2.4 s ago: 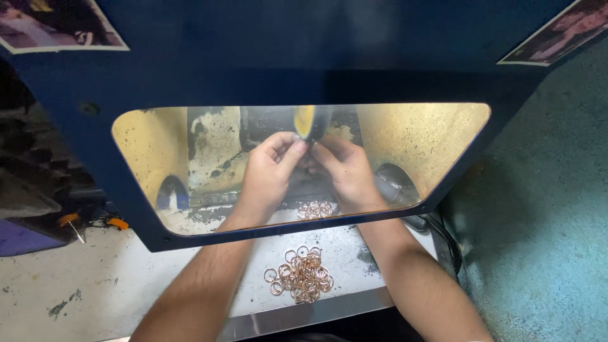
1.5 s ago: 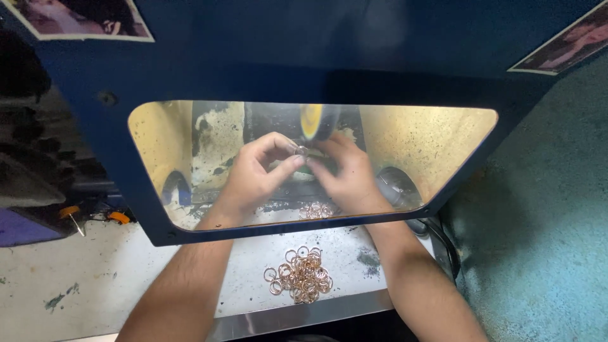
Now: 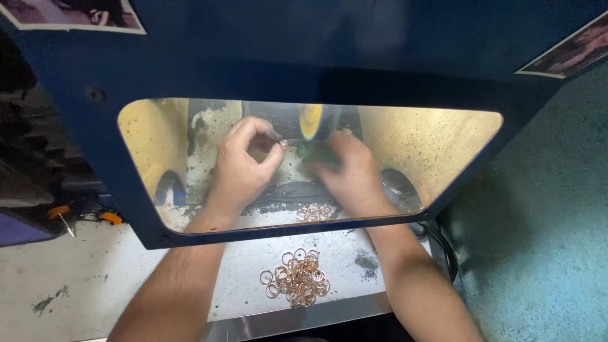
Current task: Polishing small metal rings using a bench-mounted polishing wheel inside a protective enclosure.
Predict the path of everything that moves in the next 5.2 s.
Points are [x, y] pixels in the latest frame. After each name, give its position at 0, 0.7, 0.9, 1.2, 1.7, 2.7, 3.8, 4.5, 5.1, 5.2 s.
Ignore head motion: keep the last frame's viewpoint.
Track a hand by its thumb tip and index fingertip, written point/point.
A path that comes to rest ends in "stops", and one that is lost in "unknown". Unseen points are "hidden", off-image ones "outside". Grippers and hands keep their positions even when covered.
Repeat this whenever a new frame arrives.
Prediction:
small metal ring: [284, 143] [308, 159] [309, 160] [310, 161] [309, 157] [313, 147] [309, 147] [314, 147] stops
green polishing compound block: [321, 154] [305, 176] stops
left hand: [280, 145]/[274, 141] [299, 163]/[302, 162] [303, 162]/[303, 157] [302, 163]/[303, 157] [304, 160]/[297, 146] [306, 153]/[312, 151] [303, 152]/[308, 148] [307, 155]/[312, 152] stops
right hand: [306, 163]/[314, 142] [311, 158]/[310, 153] [312, 160]/[311, 155] [312, 159]/[311, 155] [315, 163]/[314, 157] [313, 152]/[313, 146] [311, 147]/[313, 141] [315, 150]/[317, 145] stops

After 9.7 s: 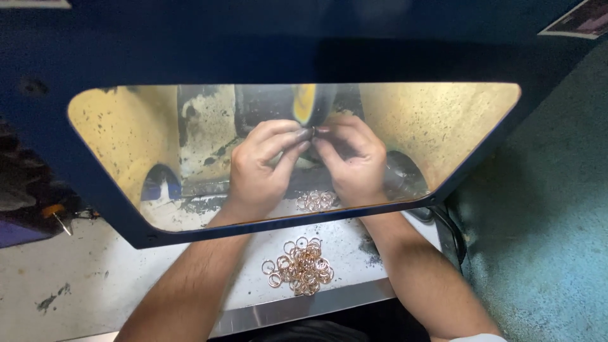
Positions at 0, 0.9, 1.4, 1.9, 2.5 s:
small metal ring: [314, 132] [314, 131] [314, 132] [312, 130] [314, 149]
left hand: [305, 139]/[309, 137] [305, 138]/[310, 135] [304, 139]/[310, 136] [303, 137]/[308, 135] [311, 151]/[310, 142]
right hand: [314, 135]/[316, 129] [316, 135]/[317, 130] [316, 134]/[316, 128] [315, 132]/[317, 126] [319, 152]/[319, 146]

